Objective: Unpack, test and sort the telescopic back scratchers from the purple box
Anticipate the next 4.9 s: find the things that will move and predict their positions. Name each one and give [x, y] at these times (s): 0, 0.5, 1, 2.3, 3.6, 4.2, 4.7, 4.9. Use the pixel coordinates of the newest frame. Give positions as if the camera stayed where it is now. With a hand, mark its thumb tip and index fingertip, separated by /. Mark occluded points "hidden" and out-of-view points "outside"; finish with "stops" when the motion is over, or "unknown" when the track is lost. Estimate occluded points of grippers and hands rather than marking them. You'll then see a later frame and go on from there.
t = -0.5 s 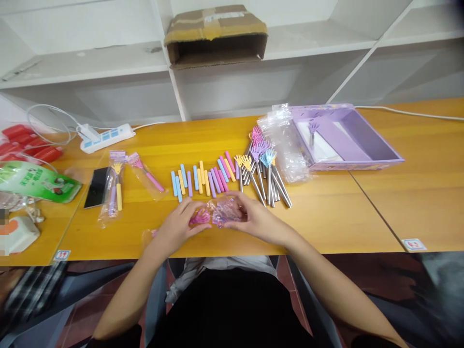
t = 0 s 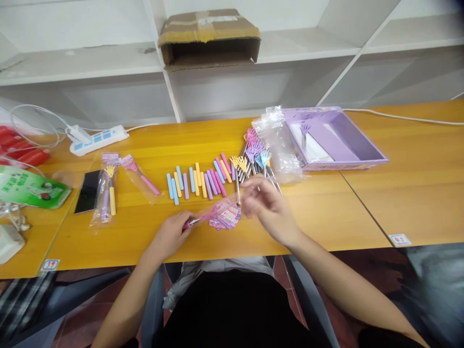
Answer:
pink back scratcher with metal shaft: [199, 218] [188, 202] [241, 243] [253, 174] [258, 181] stops
pink handle sleeve: [186, 226] [174, 219] [215, 243] [169, 181] stops
clear plastic bag: [231, 200] [285, 140] [285, 149] hidden hidden hidden hidden hidden
pink back scratcher with metal shaft: [136, 170] [136, 170] [136, 170] [136, 170] [204, 221] [210, 242] [223, 250] [243, 247]
pink handle sleeve: [150, 185] [150, 185] [150, 185] [150, 185] [185, 261] [173, 281] [199, 298] [226, 282]
clear plastic bag: [143, 180] [143, 180] [143, 180] [143, 180] [192, 244] [213, 240] [207, 281] [250, 232]
pink paper label card: [127, 161] [127, 161] [127, 161] [127, 161] [217, 194] [238, 218] [229, 212] [229, 212]
left hand: [193, 223]/[195, 224] [180, 218]/[182, 211] [216, 238]/[210, 246] [128, 185]/[120, 179] [205, 222]/[211, 202] [214, 251]/[220, 224] [228, 240]/[228, 249] [235, 267]/[245, 260]
right hand: [248, 196]/[244, 201] [283, 108]/[287, 121] [224, 251]/[237, 248] [258, 172]/[265, 178] [221, 227]/[211, 204] [246, 208]/[246, 216] [228, 224]/[218, 219] [261, 191]/[251, 195]

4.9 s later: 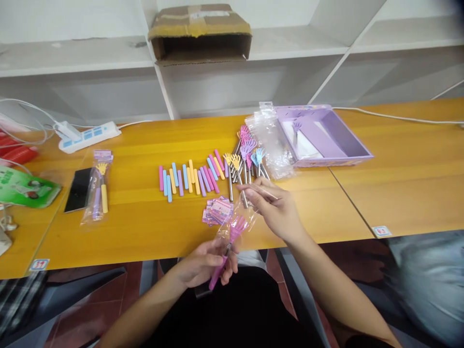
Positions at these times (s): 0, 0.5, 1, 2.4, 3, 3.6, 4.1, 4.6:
pink back scratcher with metal shaft: [233, 240] [222, 235] [215, 232] [234, 234] [253, 258] [253, 255] [252, 260] [261, 259]
pink handle sleeve: [217, 275] [216, 275] [212, 272] [211, 252] [218, 254] [213, 247] [212, 248] [181, 236]
clear plastic bag: [238, 224] [252, 175] [282, 142] [274, 145] hidden hidden hidden hidden
left hand: [225, 260]/[236, 253] [226, 278]/[232, 269] [218, 266]/[226, 263] [223, 257]/[222, 261] [208, 246]/[210, 254] [205, 231]/[202, 248] [201, 232]/[198, 250] [173, 226]/[168, 240]
right hand: [250, 186]/[242, 190] [270, 153]/[262, 160] [276, 122]/[283, 109] [239, 244]/[241, 231] [217, 252]/[235, 264] [215, 247]/[233, 264] [218, 249]/[236, 269] [246, 249]/[265, 271]

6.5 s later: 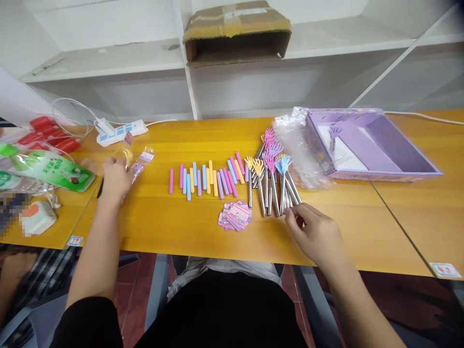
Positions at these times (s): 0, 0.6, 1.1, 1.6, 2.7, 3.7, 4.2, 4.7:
yellow back scratcher with metal shaft: [128, 158] [215, 229] [217, 250] [199, 240] [251, 237] [281, 273] [286, 293] [275, 279]
yellow handle sleeve: hidden hidden hidden [166, 271] [233, 260] [235, 263] [233, 277] [230, 277]
clear plastic bag: [126, 159] [215, 229] [223, 247] [202, 235] [310, 141] [311, 152] hidden hidden
purple paper label card: [128, 139] [236, 208] [241, 234] [240, 211] [238, 216] stops
left hand: [133, 168]/[133, 167] [216, 242]/[224, 207] [213, 263]/[232, 231] [198, 250]/[211, 229] [232, 263]/[231, 278] [238, 268]/[221, 263] [234, 284]/[215, 275] [226, 260]/[225, 261]
right hand: [289, 212]/[295, 224] [242, 230]/[235, 205] [246, 225]/[244, 230] [250, 204]/[246, 204] [325, 90]/[326, 113] [244, 255]/[263, 277] [250, 272]/[271, 294] [234, 260]/[250, 286]

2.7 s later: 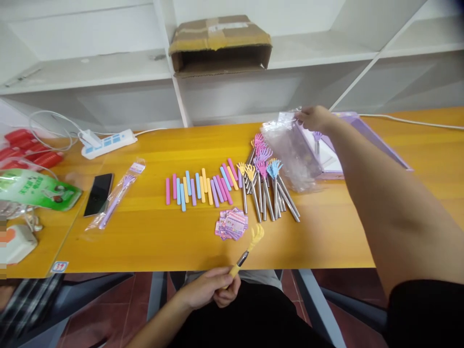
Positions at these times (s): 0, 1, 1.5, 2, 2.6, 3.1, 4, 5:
yellow back scratcher with metal shaft: [250, 246] [283, 284] [290, 306] [278, 290] [279, 297] [301, 294] [292, 182] [273, 174]
yellow handle sleeve: [233, 272] [237, 275] [236, 291] [232, 291] [229, 290] [201, 280] [161, 191] [166, 193]
clear plastic bag: [299, 145] [301, 159] hidden hidden hidden hidden hidden hidden
purple handle sleeve: [108, 215] [108, 215] [108, 215] [108, 215] [108, 215] [108, 215] [108, 215] [121, 229]
clear plastic bag: [117, 197] [117, 197] [117, 197] [117, 197] [117, 197] [117, 197] [117, 197] [130, 181]
left hand: [234, 276]/[233, 291] [239, 281]/[222, 276] [236, 299]/[217, 290] [226, 273]/[226, 273] [224, 290]/[216, 293] [190, 277]/[186, 288] [161, 195]/[155, 188] [135, 181]/[126, 173]
right hand: [308, 98]/[311, 119] [245, 268]/[265, 288] [252, 286]/[275, 306] [235, 274]/[253, 298] [241, 284]/[262, 314] [278, 280]/[297, 309] [285, 189]/[310, 193] [302, 207]/[316, 225]

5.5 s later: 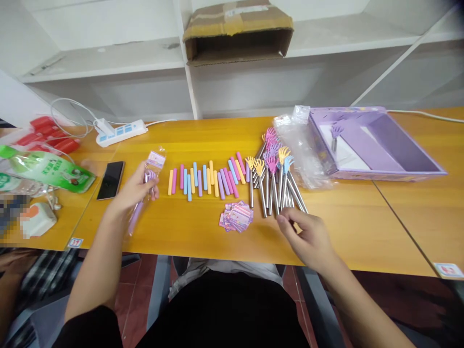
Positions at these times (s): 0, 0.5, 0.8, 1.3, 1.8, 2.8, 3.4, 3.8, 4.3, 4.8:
purple back scratcher with metal shaft: [147, 182] [212, 235] [216, 241] [201, 232] [254, 246] [236, 238] [272, 280] [324, 278] [289, 169] [270, 160]
purple handle sleeve: [135, 218] [178, 268] [177, 273] [185, 277] [236, 283] [219, 264] [233, 269] [195, 248] [166, 182] [171, 184]
clear plastic bag: [145, 189] [216, 232] [218, 238] [201, 232] [260, 225] [310, 147] [310, 147] [310, 147] hidden hidden
purple paper label card: [156, 159] [233, 221] [234, 231] [239, 217] stops
left hand: [161, 180]/[159, 169] [225, 240]/[228, 216] [229, 249]/[234, 229] [214, 230]/[215, 224] [243, 288]/[254, 284] [234, 269]/[220, 275] [237, 269]/[223, 270] [200, 247]/[186, 254] [167, 184]/[161, 178] [170, 167]/[168, 164]
right hand: [278, 218]/[287, 233] [246, 220]/[241, 221] [241, 231]/[242, 235] [241, 208]/[243, 207] [285, 188]/[279, 200] [277, 186]/[281, 184] [239, 269]/[254, 288] [298, 261]/[319, 285] [286, 179]/[297, 187] [272, 164]/[276, 170]

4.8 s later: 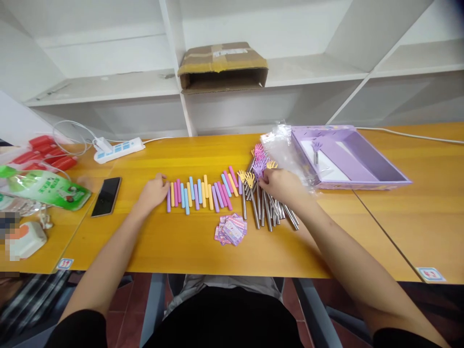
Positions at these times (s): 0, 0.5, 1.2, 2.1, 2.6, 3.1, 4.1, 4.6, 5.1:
purple back scratcher with metal shaft: [261, 174] [263, 168] [263, 168] [263, 168] [263, 168] [263, 168] [260, 179] [285, 193] [268, 189]
purple handle sleeve: [168, 198] [166, 200] [166, 200] [166, 200] [166, 200] [166, 200] [165, 193] [166, 176] hidden
left hand: [167, 181]/[165, 179] [163, 177]/[166, 175] [166, 179]/[166, 180] [168, 179]/[164, 187] [169, 178]/[165, 185] [170, 178]/[166, 184] [169, 191]/[165, 195] [167, 179]/[166, 182] [190, 194]/[199, 189]
right hand: [262, 178]/[267, 183] [270, 170]/[276, 179] [275, 175]/[274, 179] [273, 190]/[274, 203] unknown

